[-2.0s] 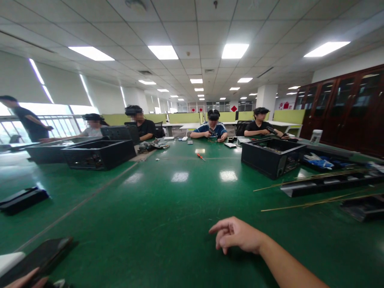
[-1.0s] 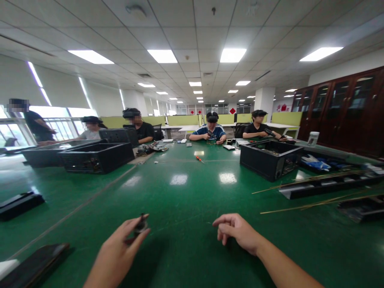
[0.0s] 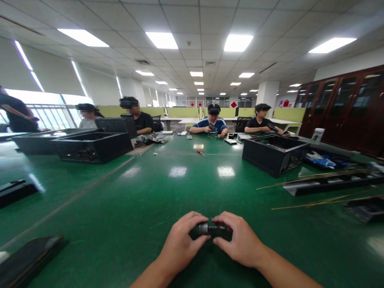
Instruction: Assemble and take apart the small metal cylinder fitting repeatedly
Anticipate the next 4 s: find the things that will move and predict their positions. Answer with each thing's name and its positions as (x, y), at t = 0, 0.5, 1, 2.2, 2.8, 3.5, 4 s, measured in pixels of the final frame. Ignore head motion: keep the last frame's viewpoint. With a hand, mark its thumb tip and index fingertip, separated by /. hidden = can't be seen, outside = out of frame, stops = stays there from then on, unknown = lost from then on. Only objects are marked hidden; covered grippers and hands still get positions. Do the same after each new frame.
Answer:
small dark coil spring: (214, 229) (217, 231) (217, 231) (218, 231) (220, 229) (221, 229) (224, 228)
right hand: (218, 242)/(212, 227) (214, 236)/(215, 234) (216, 237)/(215, 234) (219, 236)/(219, 234) (220, 235)/(221, 234) (224, 235)/(223, 232) (225, 234)/(226, 232)

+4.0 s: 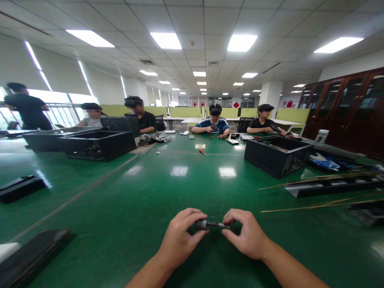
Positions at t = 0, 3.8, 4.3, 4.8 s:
metal cylinder fitting with shaft: (202, 225) (63, 287) (99, 244) (124, 215)
small dark coil spring: (225, 226) hidden hidden (118, 211)
right hand: (226, 232)/(227, 231) (222, 243)/(216, 235) (222, 245)/(215, 231) (222, 243)/(213, 223)

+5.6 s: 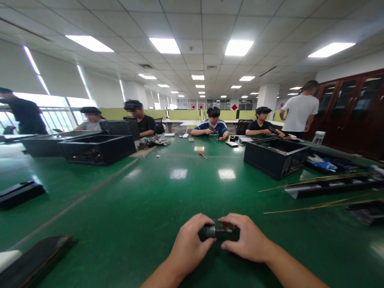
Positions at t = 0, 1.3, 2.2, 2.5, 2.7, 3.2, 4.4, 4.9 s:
small dark coil spring: (221, 232) (223, 232) (226, 232) (227, 232) (227, 232) (227, 231) (227, 231) (229, 228)
right hand: (225, 248)/(218, 225) (222, 235)/(221, 237) (224, 237)/(222, 236) (225, 237)/(223, 236) (225, 237)/(222, 236) (226, 236)/(224, 236) (230, 235)/(228, 233) (230, 234)/(229, 232)

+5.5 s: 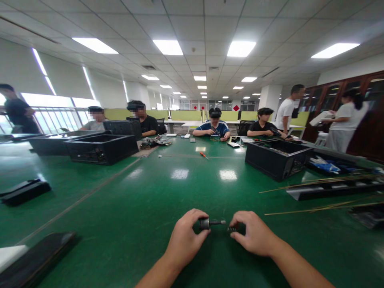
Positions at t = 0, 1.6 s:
metal cylinder fitting with shaft: (205, 223) (78, 279)
small dark coil spring: (232, 230) (216, 244)
right hand: (234, 235)/(233, 232) (218, 252)/(212, 253)

